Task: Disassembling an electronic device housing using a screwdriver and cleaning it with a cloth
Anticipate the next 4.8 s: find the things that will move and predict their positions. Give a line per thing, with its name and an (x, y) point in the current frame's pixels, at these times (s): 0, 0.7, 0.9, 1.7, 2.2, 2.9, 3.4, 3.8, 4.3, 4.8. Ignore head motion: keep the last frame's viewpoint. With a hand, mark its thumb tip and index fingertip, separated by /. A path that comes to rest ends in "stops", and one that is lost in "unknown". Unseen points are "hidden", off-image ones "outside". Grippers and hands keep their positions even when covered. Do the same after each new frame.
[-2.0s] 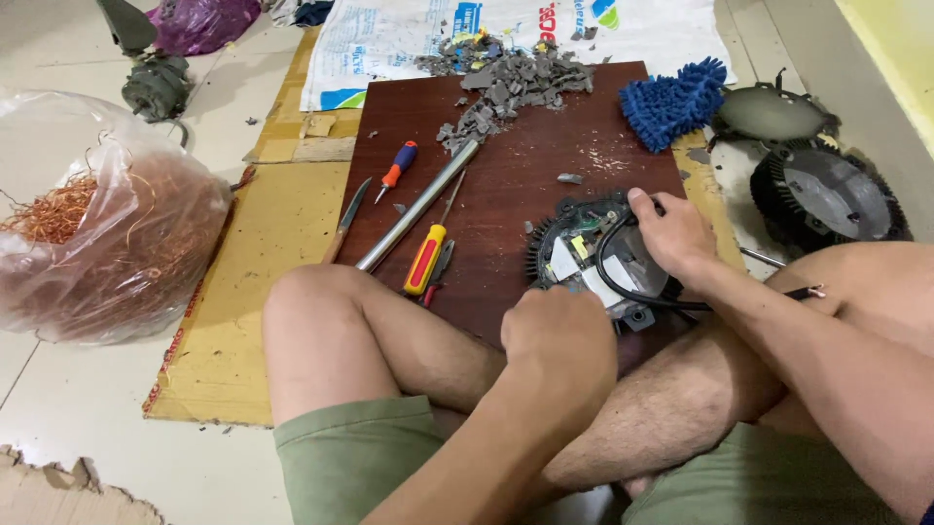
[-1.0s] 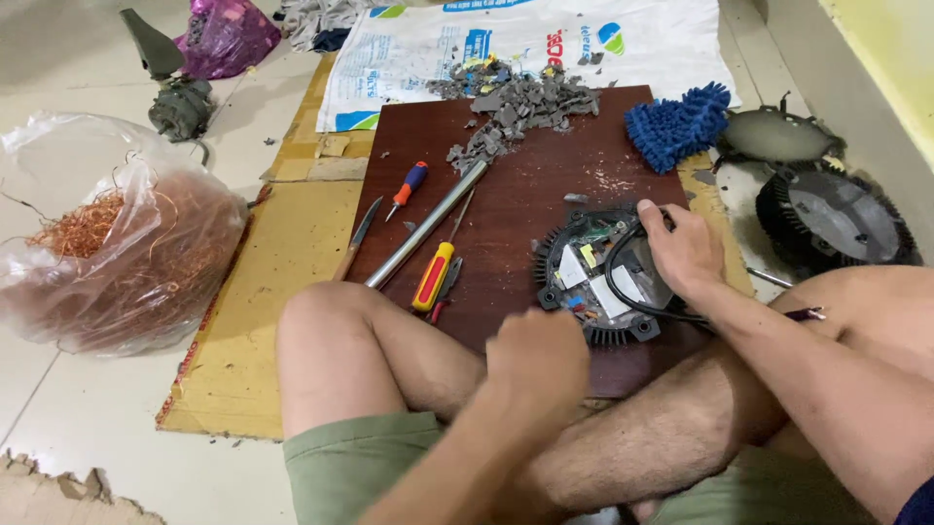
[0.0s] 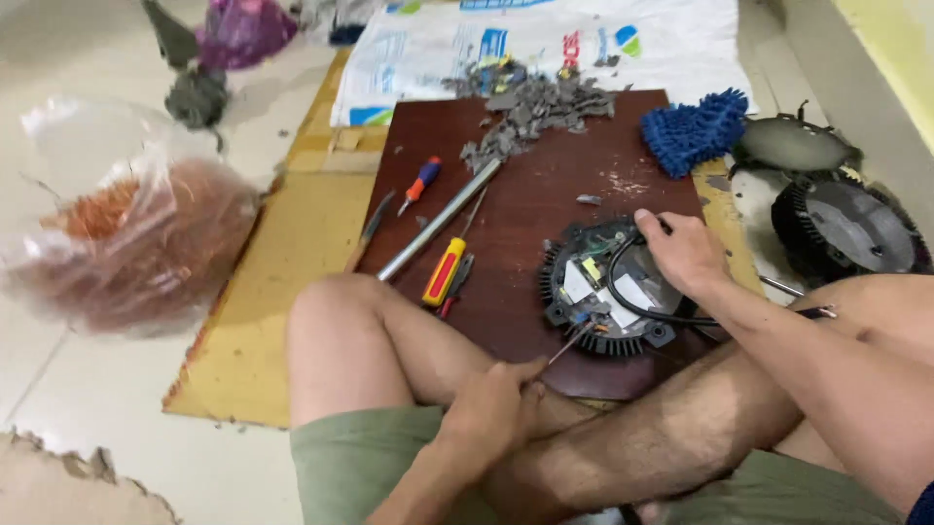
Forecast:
round black finned device housing with exposed circuit board and cable: (616, 286) (606, 287) (606, 287) (606, 288) (606, 287) (614, 288) (620, 258) stops
long screwdriver with dark blue handle: (552, 359) (540, 338) (548, 331) (530, 340) hidden hidden (522, 309) (538, 331) (566, 349) (597, 370)
left hand: (534, 387)/(547, 362) (528, 352)/(530, 345) (528, 354)/(530, 349) (524, 355)/(535, 349) (569, 352)/(555, 350) (527, 316)/(521, 307) (511, 318)/(518, 320) (530, 337)/(537, 332) (547, 339)/(542, 341) (595, 349)/(588, 328)
right hand: (640, 211)/(657, 218) (634, 215)/(640, 229) (634, 216)/(639, 230) (633, 215)/(640, 231) (632, 211)/(638, 226) (639, 224)/(676, 224) (654, 215)/(670, 226) (670, 228)/(684, 224) (668, 226)/(684, 238) (675, 230)/(694, 223)

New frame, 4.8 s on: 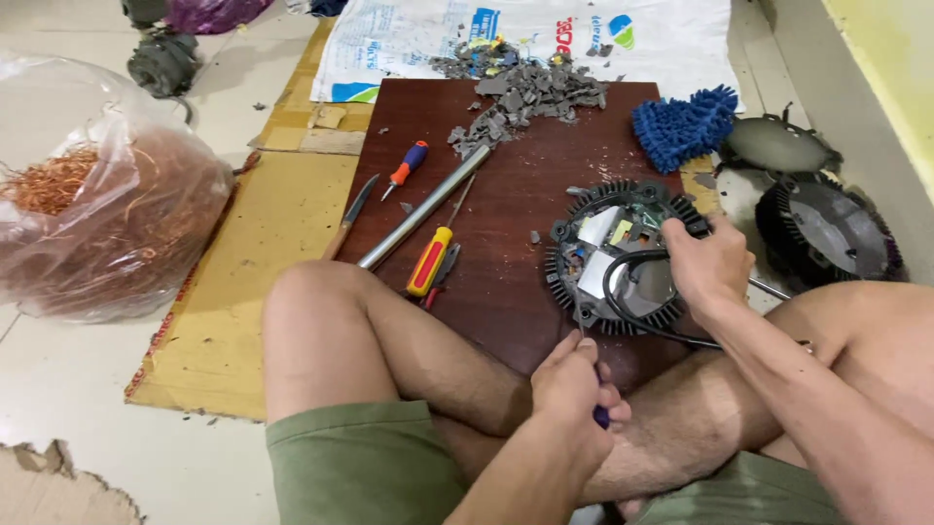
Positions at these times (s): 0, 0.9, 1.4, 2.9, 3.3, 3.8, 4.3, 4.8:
round black finned device housing with exposed circuit board and cable: (622, 258) (616, 283) (630, 288) (628, 293) (622, 296) (612, 298) (614, 298) (611, 307)
long screwdriver with dark blue handle: (588, 365) (541, 341) (565, 345) (544, 328) (525, 330) (503, 332) (528, 353) hidden
left hand: (588, 344)/(581, 322) (519, 392)/(532, 363) (570, 360)/(563, 333) (536, 359)/(543, 331) (521, 335)/(528, 336) (490, 346)/(507, 334) (514, 399)/(526, 354) (498, 330)/(502, 335)
right hand: (676, 228)/(693, 222) (582, 204)/(625, 183) (636, 214)/(669, 213) (634, 220)/(668, 223) (616, 223)/(646, 219) (602, 221)/(623, 223) (605, 223)/(624, 226) (607, 227)/(623, 231)

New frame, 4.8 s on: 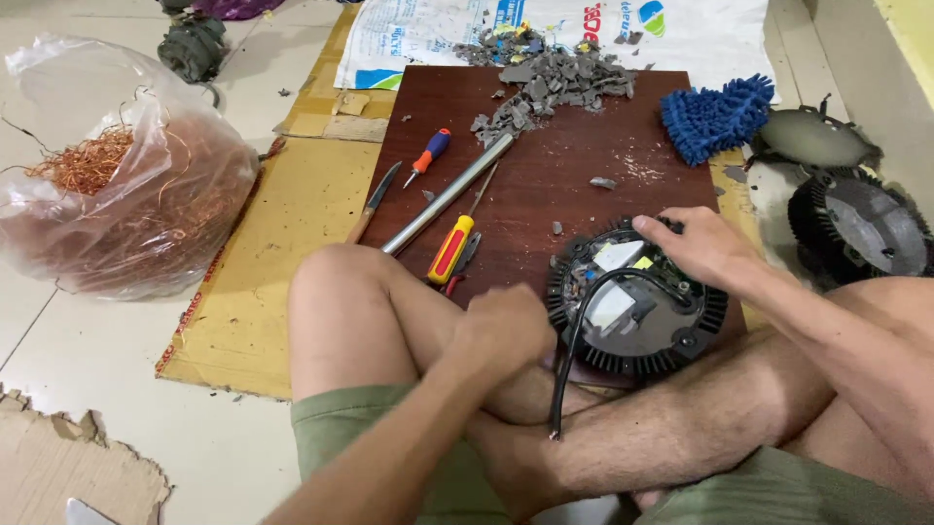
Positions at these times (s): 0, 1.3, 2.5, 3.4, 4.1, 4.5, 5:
round black finned device housing with exposed circuit board and cable: (638, 299) (639, 296) (653, 286) (653, 279) (659, 286) stops
long screwdriver with dark blue handle: hidden hidden (574, 324) (577, 304) (586, 338) (588, 320) hidden
left hand: (523, 317)/(527, 322) (528, 344)/(534, 350) (554, 368)/(567, 324) (567, 342)/(577, 329) (575, 363)/(588, 332) (598, 359)/(573, 353) (583, 359)/(595, 367)
right hand: (638, 218)/(654, 223) (630, 215)/(646, 219) (659, 210)/(676, 207) (652, 206)/(676, 199) (646, 209)/(671, 208) (658, 213)/(684, 207) (655, 214)/(681, 211)

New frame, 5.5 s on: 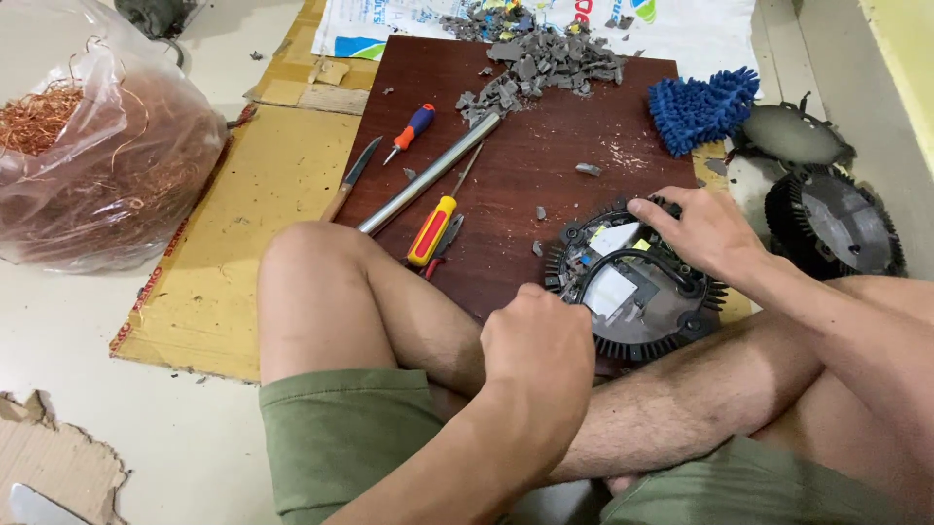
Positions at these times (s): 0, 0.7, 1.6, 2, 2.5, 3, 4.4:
long screwdriver with dark blue handle: hidden (533, 288) (527, 281) (525, 278) (535, 269) (540, 299) (552, 313)
left hand: (559, 329)/(567, 340) (519, 307)/(529, 304) (588, 305)/(594, 305) (515, 281)/(531, 283) (523, 283)/(528, 285) (514, 322)/(521, 322) (540, 324)/(555, 315)
right hand: (630, 204)/(647, 208) (653, 198)/(674, 199) (655, 197)/(668, 195) (653, 198)/(666, 197) (652, 189)/(668, 189) (650, 194)/(667, 194) (650, 194)/(668, 198)

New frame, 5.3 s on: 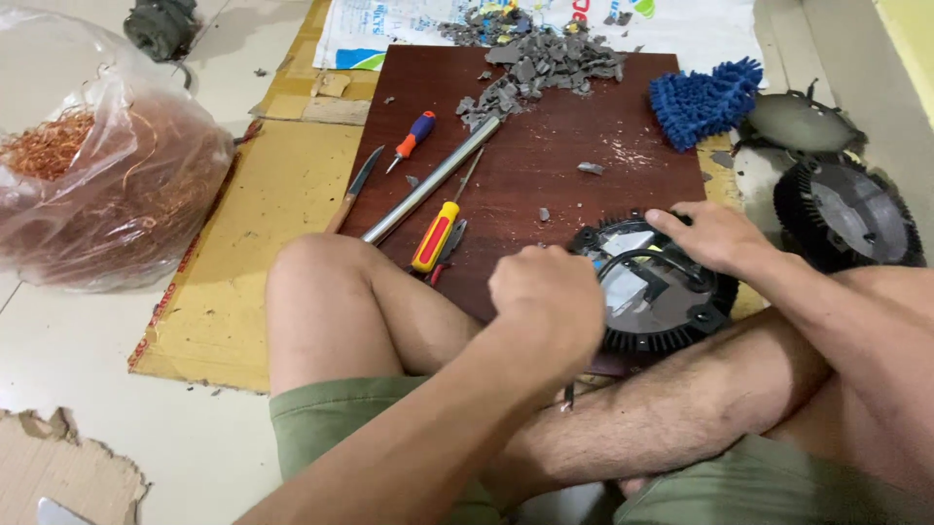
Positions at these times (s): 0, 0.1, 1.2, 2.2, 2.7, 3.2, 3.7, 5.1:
round black finned device housing with exposed circuit board and cable: (649, 284) (647, 280) (644, 257) (633, 286) (629, 286) (631, 269) (641, 279) (619, 291)
long screwdriver with dark blue handle: hidden hidden (516, 279) (517, 287) (518, 292) (526, 280) (535, 300) hidden
left hand: (570, 299)/(567, 297) (573, 292)/(572, 295) (503, 279)/(525, 277) (566, 304)/(561, 308) (500, 291)/(517, 302) (507, 290)/(517, 298) (522, 308)/(515, 315) (522, 322)/(517, 329)
right hand: (646, 211)/(667, 217) (647, 206)/(666, 211) (626, 186)/(650, 171) (614, 217)/(631, 212) (617, 213)/(632, 211) (628, 194)/(641, 191) (633, 208)/(668, 206) (606, 205)/(632, 209)

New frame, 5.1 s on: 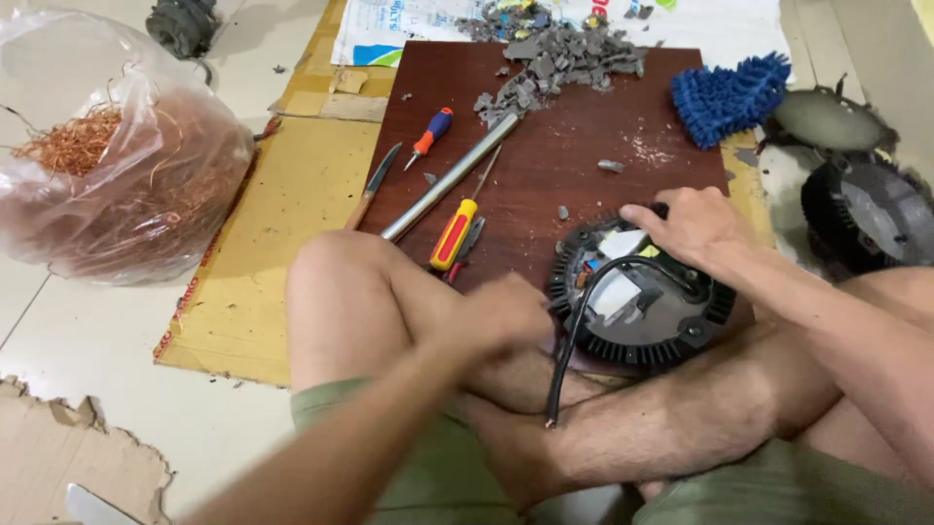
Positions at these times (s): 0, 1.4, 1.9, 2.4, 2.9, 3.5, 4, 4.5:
round black finned device housing with exposed circuit board and cable: (641, 293) (661, 289) (664, 290) (665, 290) (651, 289) (643, 282) (643, 291) (652, 283)
left hand: (542, 323)/(536, 330) (553, 331)/(561, 313) (555, 335)/(563, 316) (551, 340)/(555, 340) (537, 327)/(546, 328) (540, 354)/(545, 318) (570, 350)/(578, 338) (555, 331)/(561, 318)
right hand: (629, 206)/(655, 210) (644, 218)/(666, 228) (652, 216)/(675, 230) (657, 213)/(692, 215) (662, 228)/(693, 235) (662, 226)/(695, 221) (658, 228)/(694, 222) (674, 224)/(705, 220)

